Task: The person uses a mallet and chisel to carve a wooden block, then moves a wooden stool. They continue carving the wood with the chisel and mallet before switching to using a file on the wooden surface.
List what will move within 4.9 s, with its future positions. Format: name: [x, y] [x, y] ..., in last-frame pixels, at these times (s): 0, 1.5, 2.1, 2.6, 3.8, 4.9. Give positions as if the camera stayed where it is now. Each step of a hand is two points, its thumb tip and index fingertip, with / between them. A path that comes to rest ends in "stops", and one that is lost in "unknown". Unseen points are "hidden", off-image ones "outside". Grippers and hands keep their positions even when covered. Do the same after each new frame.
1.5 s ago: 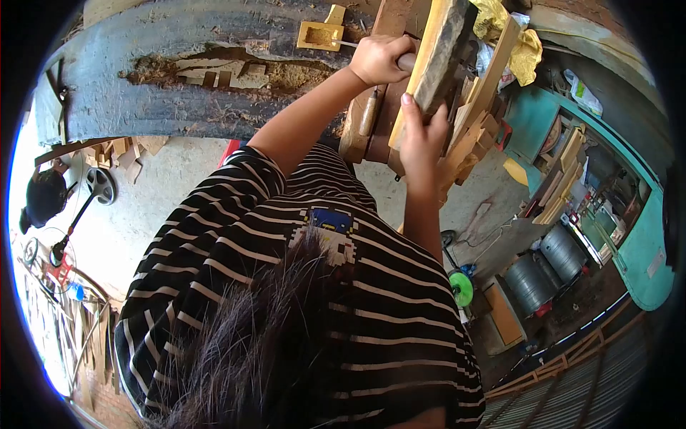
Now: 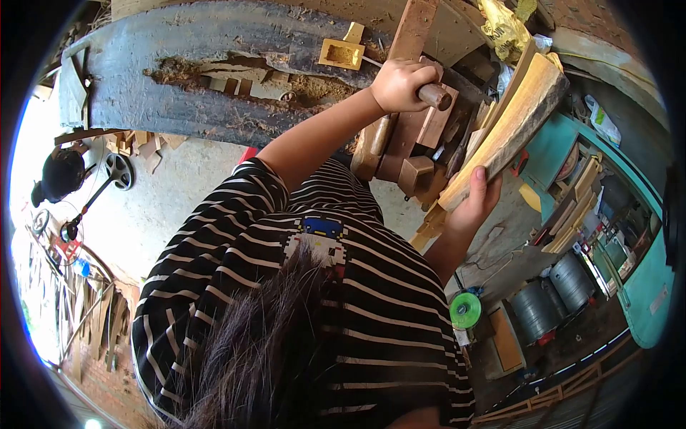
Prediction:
wooden club mallet: [508, 131] [509, 129] [478, 97] [538, 111] [533, 123] [522, 132]
chisel with dark wooden handle: [407, 83] [404, 80] [404, 73] [400, 65] [396, 66] [404, 76]
left hand: [438, 96]/[431, 83] [436, 89]/[428, 78] [442, 80]/[428, 68] [438, 69]/[426, 55] [430, 72]/[419, 59] [442, 87]/[428, 73]
right hand: [481, 167]/[486, 148] [481, 173]/[490, 152] [464, 140]/[470, 124] [495, 141]/[497, 123] [499, 152]/[501, 135] [492, 167]/[492, 146]

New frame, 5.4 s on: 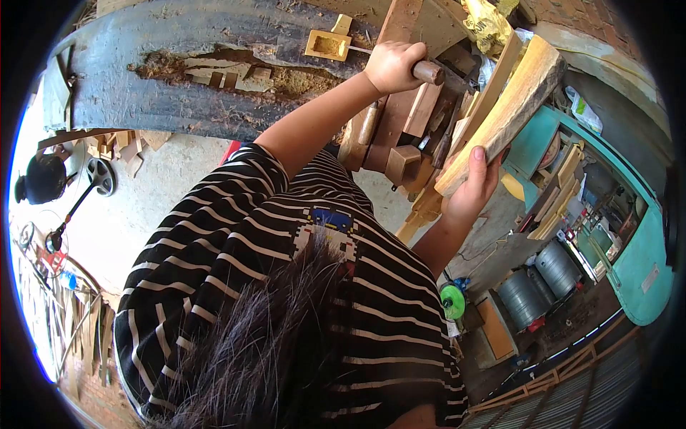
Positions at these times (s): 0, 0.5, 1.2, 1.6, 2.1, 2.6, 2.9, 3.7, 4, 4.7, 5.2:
wooden club mallet: [506, 116] [556, 162] [542, 156] [540, 151] [535, 153] [530, 151] [532, 148] [456, 74] [445, 75] [440, 58] [517, 107]
chisel with dark wooden handle: [396, 63] [396, 62] [397, 71] [394, 69] [393, 72] [391, 72] [392, 70] [389, 62] [389, 59] [384, 53] [381, 59]
left hand: [433, 72]/[418, 60] [436, 70]/[421, 58] [428, 82]/[421, 71] [425, 81]/[420, 69] [426, 85]/[419, 73] [424, 83]/[416, 73] [424, 83]/[417, 73] [420, 67]/[413, 58] [421, 64]/[416, 55] [414, 60]/[407, 49] [414, 72]/[406, 58]
right hand: [483, 147]/[482, 129] [522, 179]/[507, 157] [510, 179]/[496, 160] [507, 177]/[494, 158] [501, 180]/[489, 162] [496, 178]/[484, 161] [497, 176]/[485, 159] [438, 111]/[440, 105] [419, 107]/[427, 105] [418, 102]/[432, 96] [482, 140]/[488, 126]

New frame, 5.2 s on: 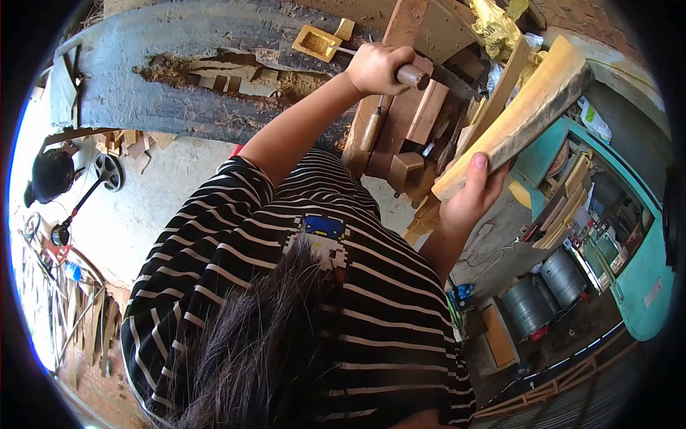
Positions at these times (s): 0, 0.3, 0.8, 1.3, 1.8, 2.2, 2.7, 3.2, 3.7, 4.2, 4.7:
wooden club mallet: [519, 118] [509, 129] [508, 146] [529, 171] [519, 135] [520, 110] [500, 104] [404, 72] [399, 75] [375, 89] [459, 144]
chisel with dark wooden handle: [381, 65] [384, 66] [384, 70] [384, 63] [378, 56] [376, 56] [369, 56] [357, 53] [351, 51] [337, 50] [361, 154]
left hand: [414, 79]/[405, 64] [418, 81]/[411, 64] [413, 86]/[410, 71] [419, 78]/[412, 61] [414, 69]/[406, 51] [413, 69]/[403, 52] [404, 69]/[398, 53] [393, 65]/[389, 47] [387, 63]/[383, 45] [371, 58]/[372, 39] [379, 167]/[384, 155]
right hand: [479, 154]/[488, 137] [478, 162]/[486, 145] [475, 178]/[479, 161] [476, 193]/[485, 172] [469, 153]/[467, 140] [468, 149]/[477, 128] [431, 129]/[437, 117] [377, 114]/[395, 107] [375, 119]/[383, 113] [354, 133]/[369, 128] [415, 188]/[427, 169]

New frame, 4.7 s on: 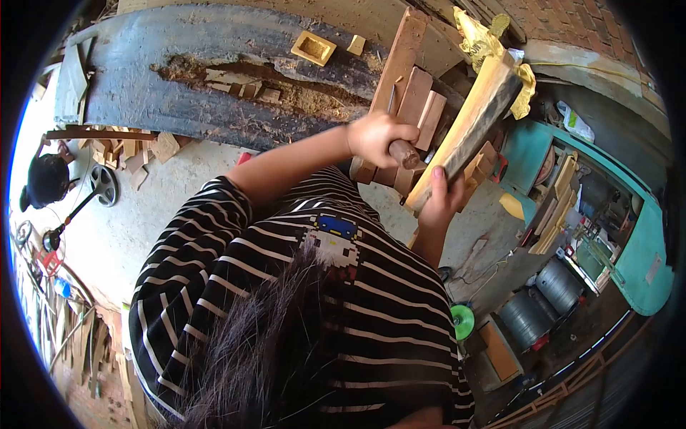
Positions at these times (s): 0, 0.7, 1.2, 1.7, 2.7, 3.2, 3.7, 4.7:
wooden club mallet: [469, 129] [465, 229] [449, 250] [445, 250] [442, 251] [441, 242] [440, 243] [420, 163]
chisel with dark wooden handle: [386, 144] [409, 199] [394, 212] [392, 211] [389, 210] [387, 205] [387, 206] [365, 158]
left hand: [402, 154]/[406, 143] [419, 237]/[444, 216] [396, 247]/[417, 236] [392, 244]/[412, 232] [391, 244]/[412, 231] [387, 239]/[415, 224] [388, 237]/[413, 224] [403, 180]/[409, 162]
right hand: [437, 168]/[443, 155] [449, 159]/[423, 143] [397, 158]/[367, 163] [391, 157]/[380, 168] [397, 172]/[377, 170] [391, 160]/[374, 160] [407, 155]/[373, 160] [422, 166]/[386, 151]

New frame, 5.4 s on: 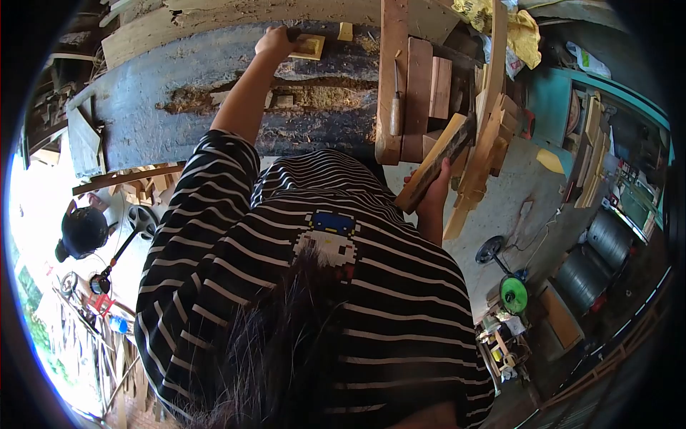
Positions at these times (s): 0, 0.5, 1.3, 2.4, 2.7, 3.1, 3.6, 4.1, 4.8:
wooden club mallet: [436, 162] [423, 152] [419, 153] [422, 158] [422, 159] [422, 159] [422, 156] [417, 152] [425, 151]
chisel with dark wooden handle: [281, 40] [300, 48] [332, 93] [368, 100] [367, 86] [351, 82] [353, 76] [358, 17] [400, 65]
hollowed yellow wooden block: [307, 46] [325, 52] [327, 44] [349, 47] [378, 43] [346, 51] stops
left hand: [301, 43]/[284, 29] [321, 56]/[303, 44] [336, 63]/[332, 68] [353, 28]/[385, 33] [369, 39]/[376, 41] [339, 53]/[337, 61] [344, 48]/[337, 51] [368, 20]/[369, 10] [426, 76]/[425, 62]
right hand: [449, 160]/[424, 163] [435, 146]/[413, 154] [429, 147]/[407, 156] [429, 153]/[411, 160] [428, 154]/[409, 161] [427, 154]/[410, 161] [411, 157]/[408, 160] [405, 156]/[405, 160] [434, 166]/[419, 163]

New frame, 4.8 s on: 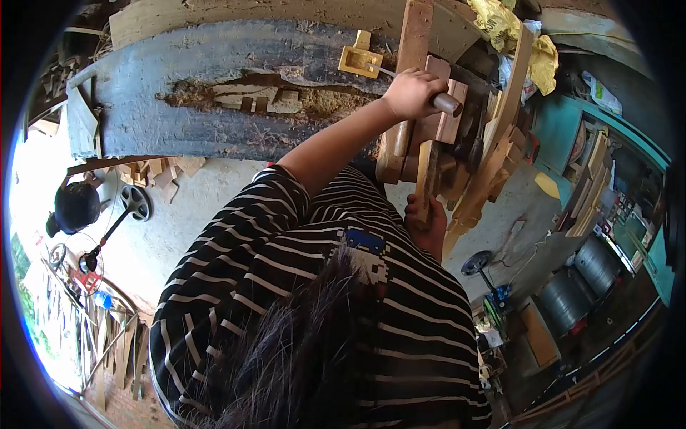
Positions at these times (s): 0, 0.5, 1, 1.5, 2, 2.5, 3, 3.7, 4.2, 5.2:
wooden club mallet: [427, 180] [425, 181] [423, 182] [423, 182] [421, 182] [421, 180] [423, 180] [517, 118] [490, 92] [512, 107]
left hand: [441, 106]/[443, 92] [456, 100]/[457, 86] [454, 100]/[454, 86] [452, 98]/[452, 86] [452, 93]/[452, 80] [452, 92]/[454, 81] [455, 91]/[454, 76] [449, 88]/[447, 75] [446, 83]/[444, 70] [442, 85]/[440, 68]
right hand: [433, 196]/[419, 191] [433, 191]/[419, 191] [428, 190]/[416, 189] [427, 188]/[414, 188] [426, 188]/[413, 188] [426, 187]/[415, 188] [427, 189]/[416, 189] [474, 162]/[503, 146] [466, 127]/[488, 115] [468, 137]/[478, 132]

